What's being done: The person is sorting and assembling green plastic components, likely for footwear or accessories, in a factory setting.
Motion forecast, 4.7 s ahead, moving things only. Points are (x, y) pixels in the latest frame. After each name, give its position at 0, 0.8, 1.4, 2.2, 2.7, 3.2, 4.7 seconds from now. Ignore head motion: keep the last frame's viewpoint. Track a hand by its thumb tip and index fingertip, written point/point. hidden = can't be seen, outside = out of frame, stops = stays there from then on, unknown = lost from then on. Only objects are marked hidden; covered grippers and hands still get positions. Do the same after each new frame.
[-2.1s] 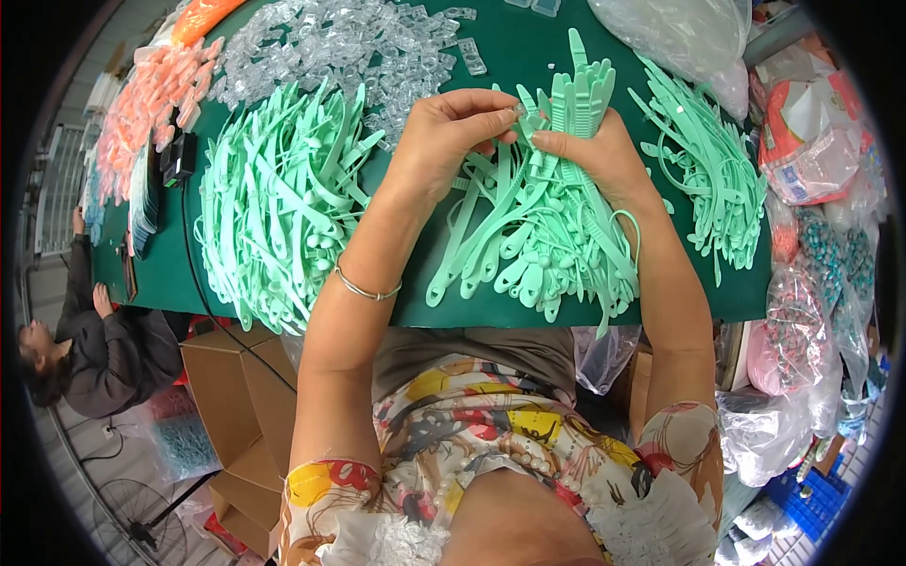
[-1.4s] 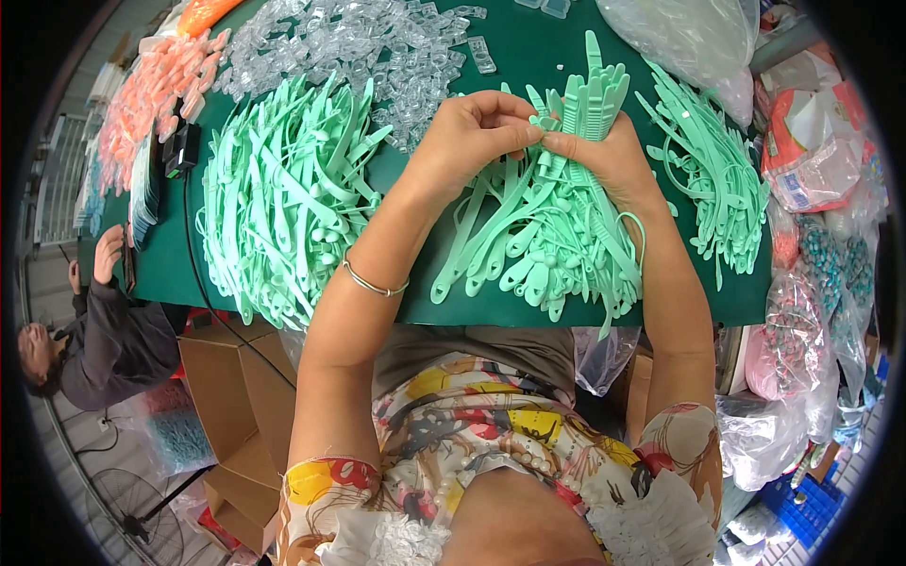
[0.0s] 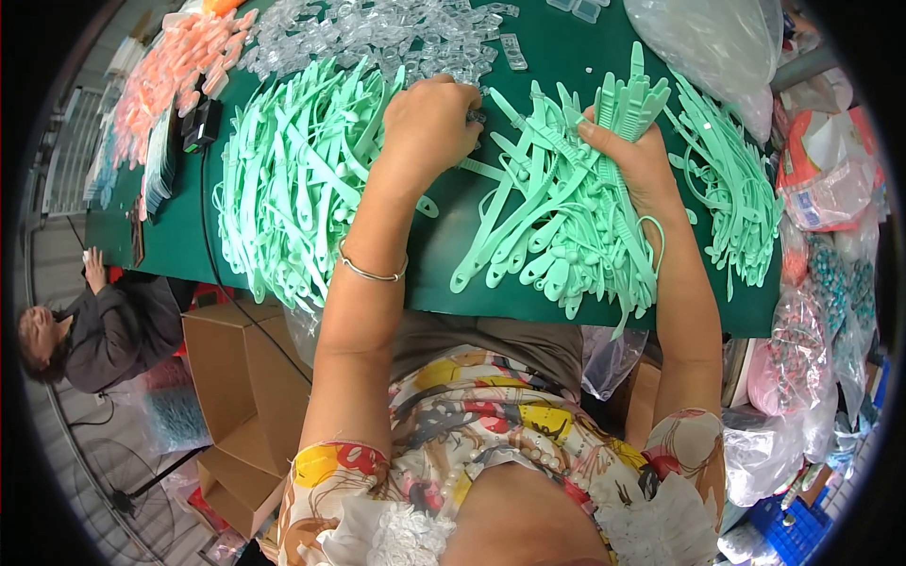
clear plastic buckle: (477, 116) (519, 112) (554, 111) (572, 125) (565, 129) hidden hidden
left hand: (472, 125)/(469, 109) (482, 119)/(477, 111) (550, 118)/(546, 105) (570, 122)/(560, 136) (562, 114)/(554, 133) (533, 103)/(524, 113) (540, 102)/(549, 90)
right hand: (585, 127)/(588, 116) (583, 129)/(589, 114) (582, 126)/(579, 116) (581, 129)/(582, 119) (569, 141)/(573, 123) (587, 120)/(586, 111) (584, 122)/(587, 123)

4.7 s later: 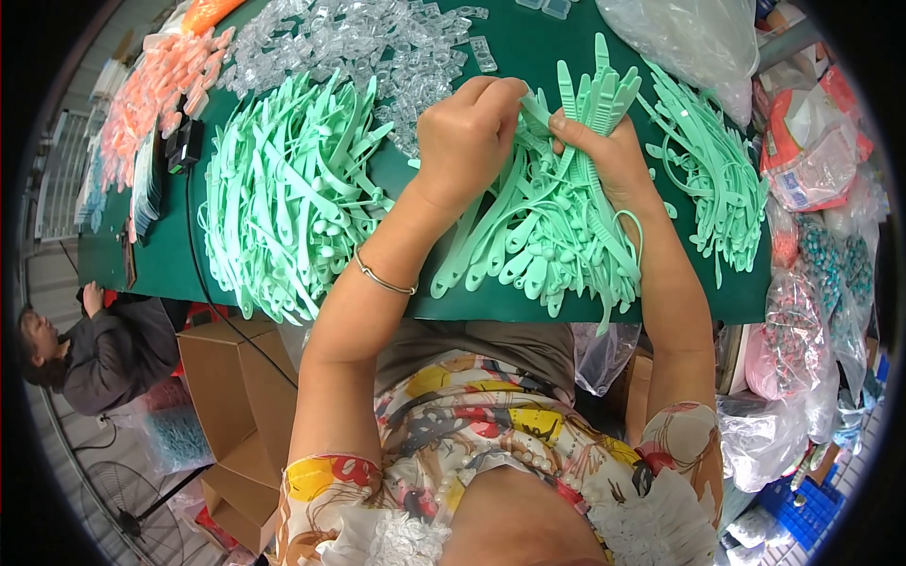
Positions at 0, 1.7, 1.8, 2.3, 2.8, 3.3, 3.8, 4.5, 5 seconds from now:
left hand: (509, 103)/(516, 89) (482, 95)/(475, 98) (455, 101)/(449, 97) (449, 146)/(447, 137) (508, 105)/(512, 90) (508, 96)/(530, 85) (517, 102)/(541, 99) (502, 90)/(512, 98) (509, 93)/(515, 102)
right hand: (555, 119)/(558, 119) (563, 111)/(562, 103) (568, 109)/(566, 102) (565, 109)/(567, 103) (557, 122)/(561, 113) (558, 123)/(564, 115) (558, 125)/(559, 120) stops

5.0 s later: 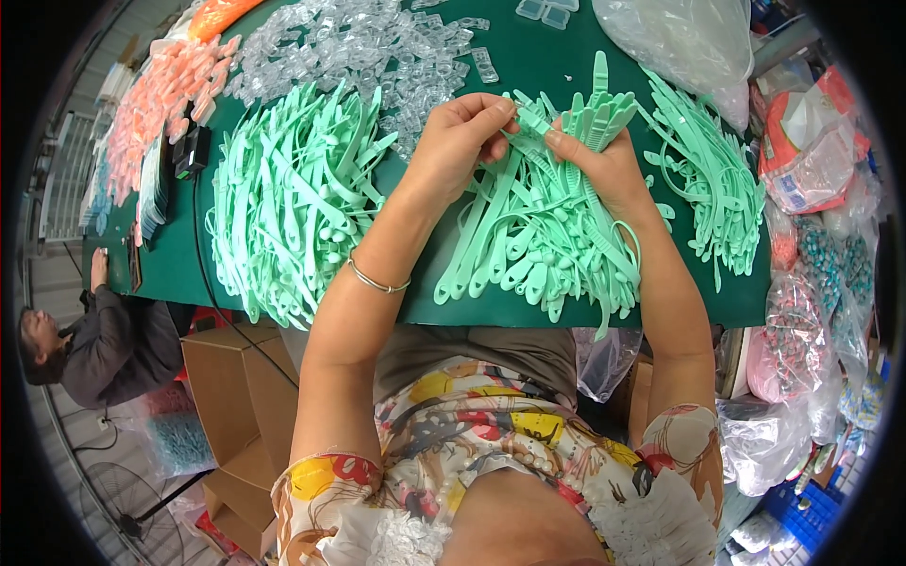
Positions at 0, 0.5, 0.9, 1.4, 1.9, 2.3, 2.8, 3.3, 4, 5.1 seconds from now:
clear plastic buckle: (515, 108) (536, 128) hidden hidden hidden hidden hidden hidden hidden hidden
clear plastic buckle: hidden hidden hidden hidden hidden hidden (517, 127) (532, 138) (544, 140) hidden
left hand: (509, 104)/(515, 112) (528, 122)/(526, 133) (536, 140)/(522, 148) (513, 115)/(508, 126) (430, 155)/(432, 143) (442, 153)/(440, 146) (504, 120)/(514, 119) (521, 128)/(532, 128) (536, 135)/(534, 141) (444, 145)/(440, 132)
right hand: (550, 138)/(555, 128) (547, 141)/(552, 131) (536, 151)/(537, 127) (539, 146)/(544, 129) (559, 129)/(557, 115) (557, 132)/(557, 118) (545, 142)/(552, 122) (538, 145)/(547, 126) (541, 146)/(549, 128) (553, 136)/(553, 122)

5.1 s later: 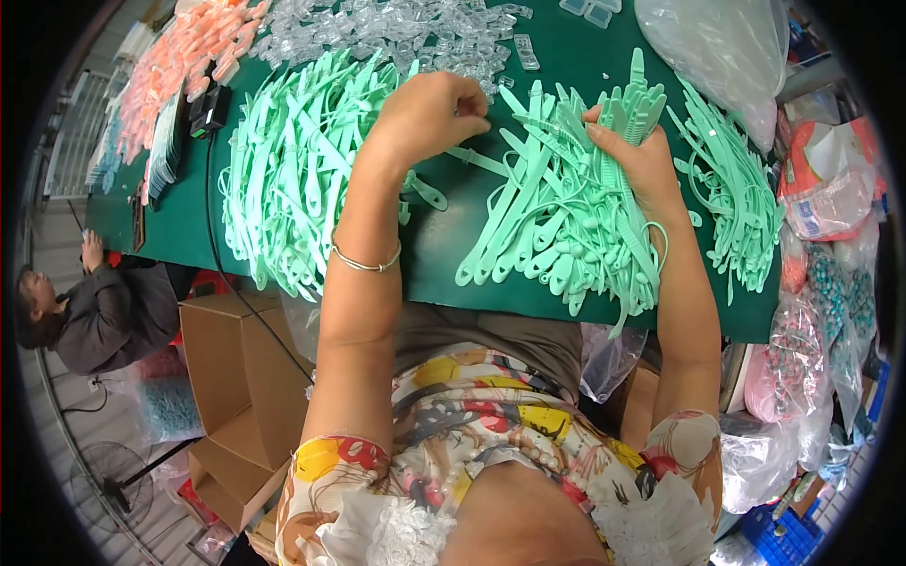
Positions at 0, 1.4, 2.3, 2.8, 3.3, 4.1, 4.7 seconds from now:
clear plastic buckle: hidden (493, 127) (571, 114) (588, 110) (586, 125) hidden hidden
left hand: (479, 124)/(476, 111) (483, 125)/(498, 107) (560, 115)/(576, 77) (557, 110)/(586, 89) (582, 115)/(568, 132) (546, 89)/(544, 104) (508, 119)/(499, 104)

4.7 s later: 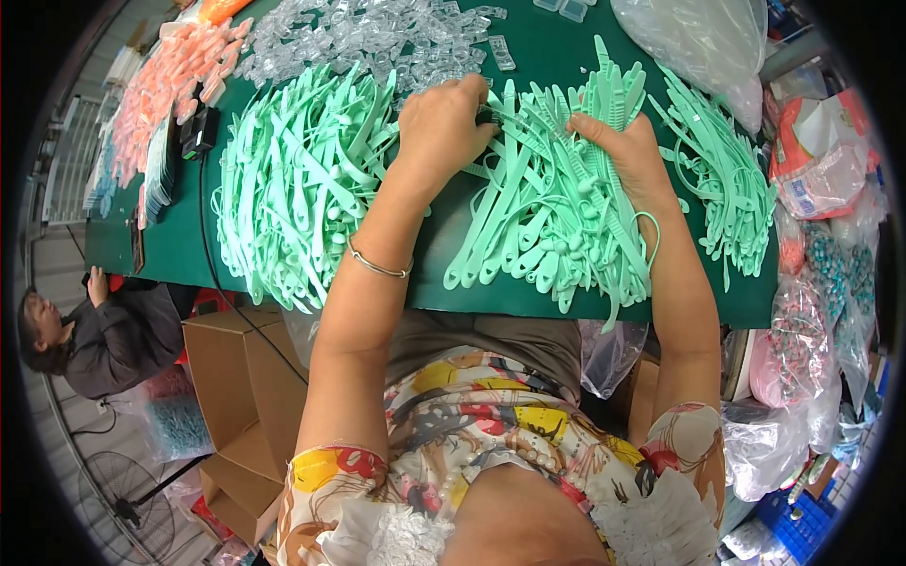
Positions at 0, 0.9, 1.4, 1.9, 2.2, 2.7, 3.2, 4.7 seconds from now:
clear plastic buckle: hidden hidden (497, 96) (552, 121) (557, 124) (558, 133) (562, 139) hidden
left hand: (488, 121)/(477, 108) (496, 120)/(486, 113) (494, 101)/(490, 93) (548, 124)/(546, 116) (551, 125)/(551, 118) (551, 134)/(547, 137) (556, 132)/(550, 138) (536, 105)/(528, 105)
right hand: (577, 117)/(573, 114) (573, 134)/(568, 110) (571, 138)/(571, 108) (568, 138)/(572, 103) (568, 136)/(569, 102) (560, 141)/(564, 111) (561, 154)/(563, 117) (566, 137)/(563, 116)

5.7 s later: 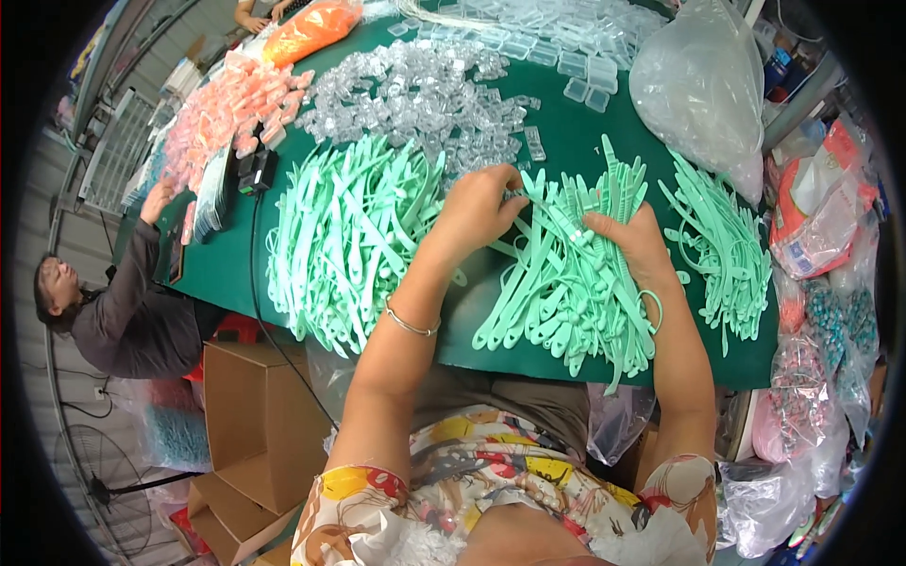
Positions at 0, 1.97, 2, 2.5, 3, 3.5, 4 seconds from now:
clear plastic buckle: (515, 194) (560, 184) (561, 187) (580, 212) hidden hidden hidden
left hand: (517, 199)/(512, 188) (560, 192)/(561, 193) (559, 189)/(559, 195) (577, 213)/(565, 224) (560, 199)/(549, 208) (514, 174)/(516, 162) (521, 162)/(518, 156)
right hand: (589, 218)/(590, 199) (579, 226)/(585, 198) (579, 226)/(585, 198) (571, 228)/(575, 206) (589, 211)/(583, 202) (594, 203)/(583, 195) (588, 209)/(584, 209)

